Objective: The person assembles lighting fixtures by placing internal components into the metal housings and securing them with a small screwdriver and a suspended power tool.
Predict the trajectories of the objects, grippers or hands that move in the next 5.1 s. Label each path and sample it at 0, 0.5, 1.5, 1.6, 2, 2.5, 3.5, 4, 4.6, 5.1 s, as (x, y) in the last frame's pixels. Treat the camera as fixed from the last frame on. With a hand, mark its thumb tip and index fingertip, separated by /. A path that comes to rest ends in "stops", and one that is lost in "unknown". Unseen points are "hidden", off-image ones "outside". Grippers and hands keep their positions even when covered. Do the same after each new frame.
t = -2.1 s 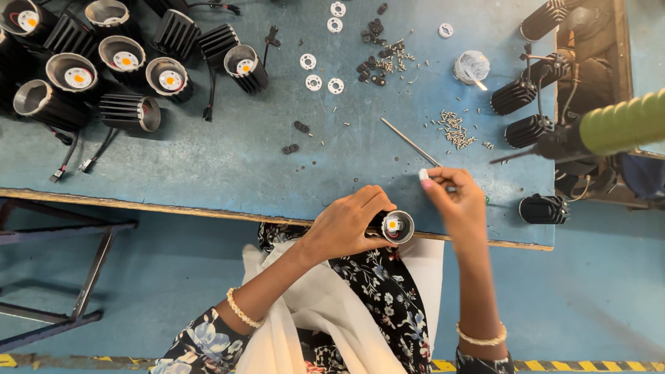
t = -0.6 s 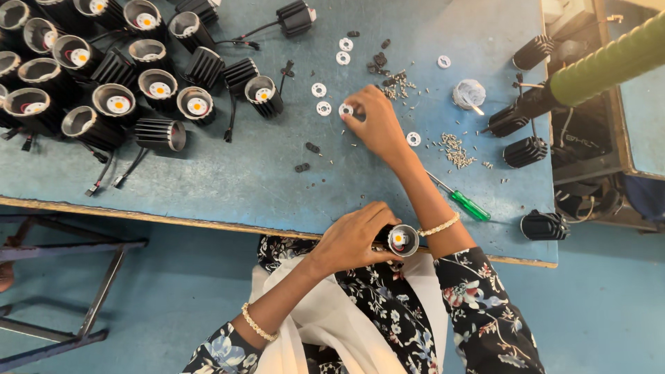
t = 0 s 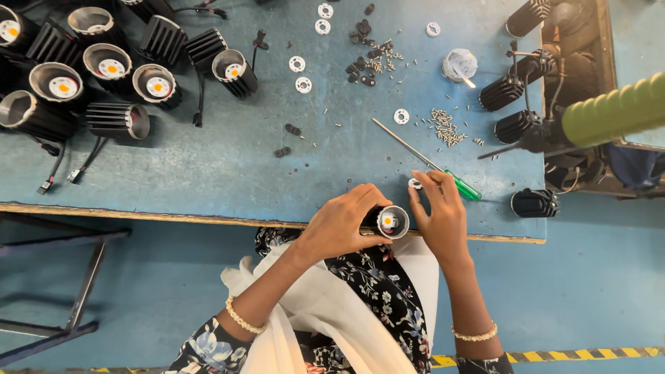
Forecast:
white plastic LED holder ring: (415, 184) (411, 201) (444, 204) (443, 208) (393, 222) (390, 221) (388, 219) (392, 213) (391, 214) (389, 219)
left hand: (390, 242)/(385, 203) (390, 243)/(386, 205) (391, 243)/(386, 205) (391, 243)/(385, 205) (391, 244)/(384, 204) (391, 242)/(384, 202) (389, 242)/(383, 196) (375, 233)/(394, 214) (364, 233)/(380, 210) (372, 236)/(380, 219)
right hand: (412, 192)/(416, 174) (423, 216)/(421, 189) (461, 206)/(434, 202) (460, 209)/(431, 204) (399, 237)/(396, 217) (395, 236)/(393, 215) (398, 243)/(396, 199) (391, 235)/(394, 197) (388, 236)/(395, 196) (383, 240)/(394, 200)

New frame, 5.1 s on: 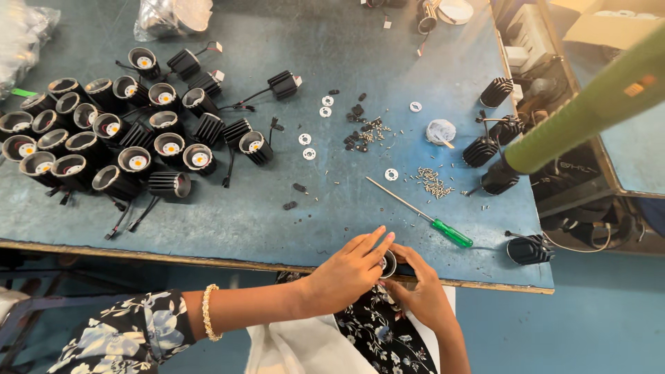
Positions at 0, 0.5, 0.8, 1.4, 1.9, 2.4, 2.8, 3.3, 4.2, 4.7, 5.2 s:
left hand: (368, 279)/(374, 263) (374, 285)/(376, 270) (372, 279)/(385, 261) (364, 268)/(382, 255) (368, 272)/(384, 265) (378, 274)/(388, 264) (377, 273)/(382, 263) (372, 270)/(384, 260) (373, 268)/(386, 258) (370, 267)/(381, 260) (381, 280)/(388, 260)
right hand: (381, 284)/(389, 247) (383, 282)/(393, 248) (385, 282)/(394, 248) (379, 277)/(389, 244) (383, 284)/(393, 249) (391, 267)/(391, 252) (391, 265)/(387, 245) (392, 288)/(393, 246) (382, 279)/(388, 247) (383, 281)/(389, 249) (438, 224)/(432, 216)

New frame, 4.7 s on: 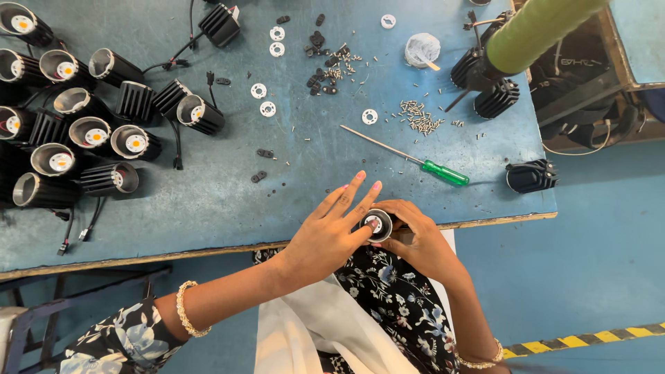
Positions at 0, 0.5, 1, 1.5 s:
left hand: (355, 232)/(366, 223) (370, 244)/(374, 221) (372, 242)/(374, 218) (374, 239)/(374, 218)
right hand: (372, 243)/(374, 208) (425, 170)/(418, 162) (404, 174)/(405, 166) (399, 142)/(401, 136)

